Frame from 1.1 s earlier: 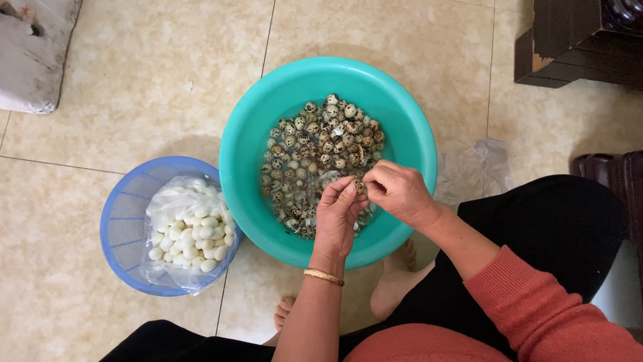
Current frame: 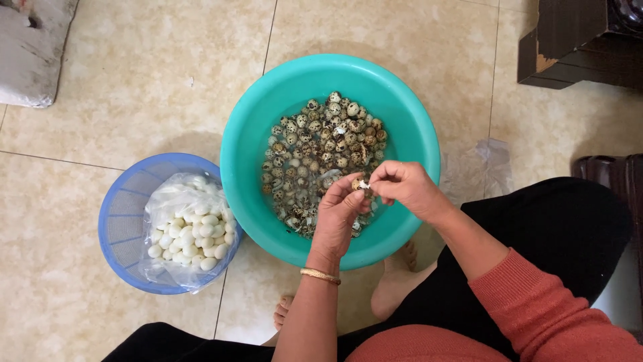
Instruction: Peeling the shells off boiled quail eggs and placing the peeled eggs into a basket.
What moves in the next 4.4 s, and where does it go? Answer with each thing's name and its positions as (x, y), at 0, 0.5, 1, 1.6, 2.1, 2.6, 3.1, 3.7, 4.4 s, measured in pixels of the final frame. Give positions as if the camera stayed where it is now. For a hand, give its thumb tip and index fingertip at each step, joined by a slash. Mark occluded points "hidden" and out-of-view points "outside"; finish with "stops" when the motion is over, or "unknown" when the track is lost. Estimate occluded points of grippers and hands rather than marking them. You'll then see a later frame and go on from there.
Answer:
speckled quail egg: (359, 185) (359, 186) (364, 188) (352, 184) (341, 183) (348, 183) stops
left hand: (361, 190)/(359, 175) (367, 192)/(357, 177) (371, 193)/(361, 181) (351, 189)/(351, 171) (344, 188)/(337, 175) (357, 188)/(345, 175) (358, 188)/(345, 177) (356, 185)/(345, 174) (351, 187)/(346, 171)
right hand: (376, 189)/(375, 188) (375, 181)/(369, 180) (378, 175)/(377, 188) (374, 172)/(376, 175) (368, 186)/(369, 188) (361, 180)/(359, 179) (362, 180)/(361, 180) (364, 178)/(363, 177) (371, 175)/(367, 172)

